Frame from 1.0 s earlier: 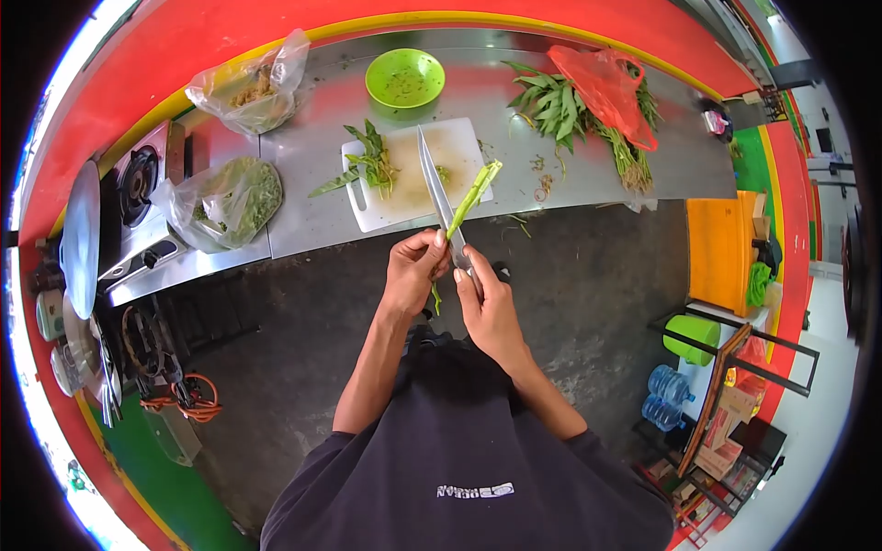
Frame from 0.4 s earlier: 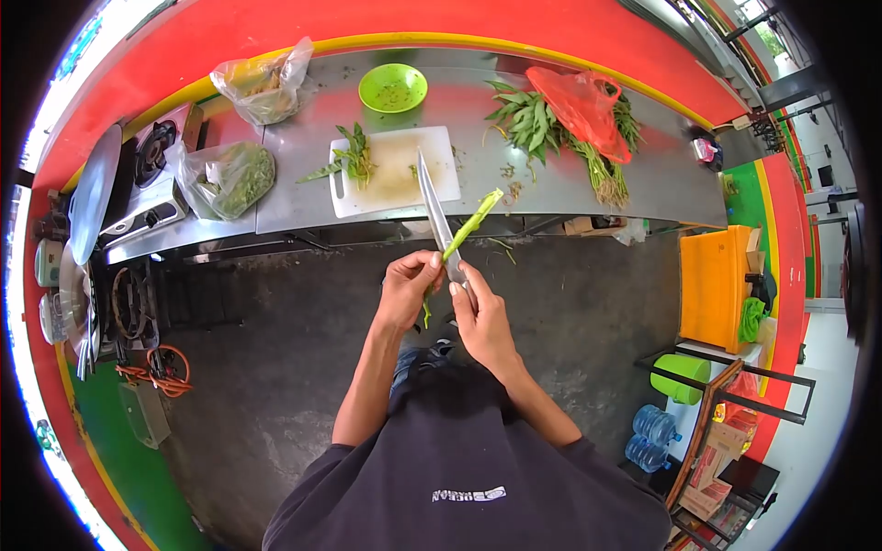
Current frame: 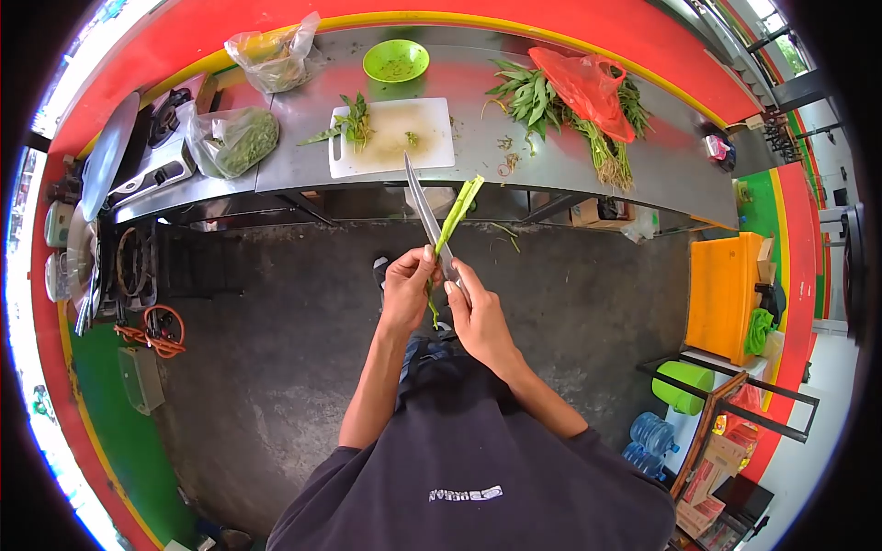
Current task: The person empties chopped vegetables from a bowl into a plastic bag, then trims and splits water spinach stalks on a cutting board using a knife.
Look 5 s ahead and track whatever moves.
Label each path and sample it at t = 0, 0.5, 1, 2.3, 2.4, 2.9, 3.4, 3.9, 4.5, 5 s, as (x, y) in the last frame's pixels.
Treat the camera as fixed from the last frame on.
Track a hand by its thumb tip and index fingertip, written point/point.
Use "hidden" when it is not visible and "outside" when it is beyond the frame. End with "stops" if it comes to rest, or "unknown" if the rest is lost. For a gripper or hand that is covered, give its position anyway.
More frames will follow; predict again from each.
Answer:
kitchen knife: (431, 227) (429, 223) (377, 182) (411, 193) (418, 204) (457, 226) (463, 225) (438, 233) (432, 244) (415, 244)
split water spinach stalk: (449, 227) (446, 222) (396, 181) (430, 187) (434, 197) (486, 228) (489, 226) (462, 214) (456, 227) (445, 218)
left hand: (427, 251)/(439, 257) (423, 252)/(434, 256) (377, 211)/(389, 212) (406, 221)/(416, 231) (413, 231)/(421, 241) (449, 259)/(455, 271) (454, 253)/(461, 268) (432, 245)/(441, 256) (428, 271)/(435, 280) (413, 264)/(420, 273)
right hand: (450, 287)/(453, 262) (448, 284)/(450, 257) (391, 242)/(399, 218) (427, 263)/(431, 240) (435, 273)/(437, 250) (469, 292)/(468, 278) (474, 290)/(476, 277) (458, 302)/(459, 289) (451, 306)/(452, 296) (434, 312)/(437, 295)

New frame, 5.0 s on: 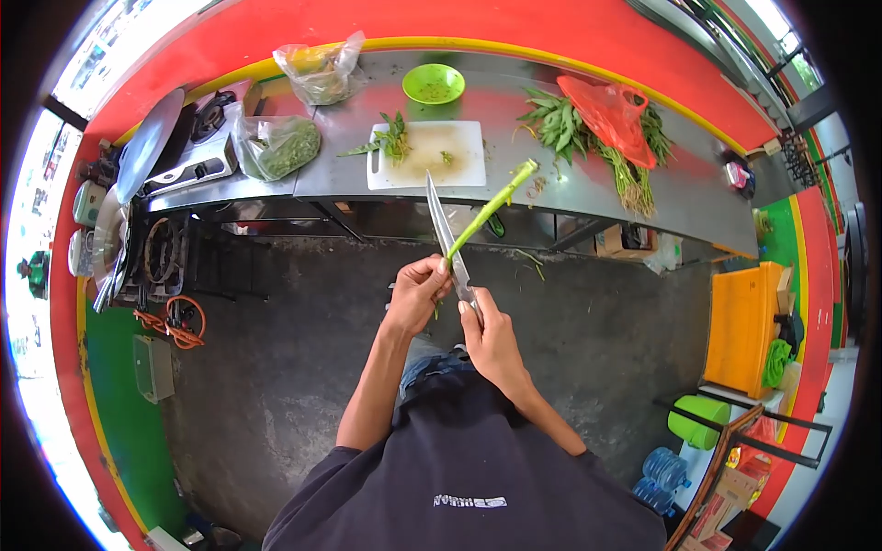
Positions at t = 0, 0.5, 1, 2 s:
kitchen knife: (448, 244) (420, 219) (402, 212) (362, 189)
split water spinach stalk: (477, 223) (456, 211) (434, 197) (397, 181)
left hand: (445, 264)/(450, 273) (421, 247)/(428, 256) (402, 236)/(409, 245) (368, 222)/(375, 230)
right hand: (461, 308)/(465, 294) (434, 280)/(436, 272) (415, 270)/(419, 265) (378, 242)/(383, 242)

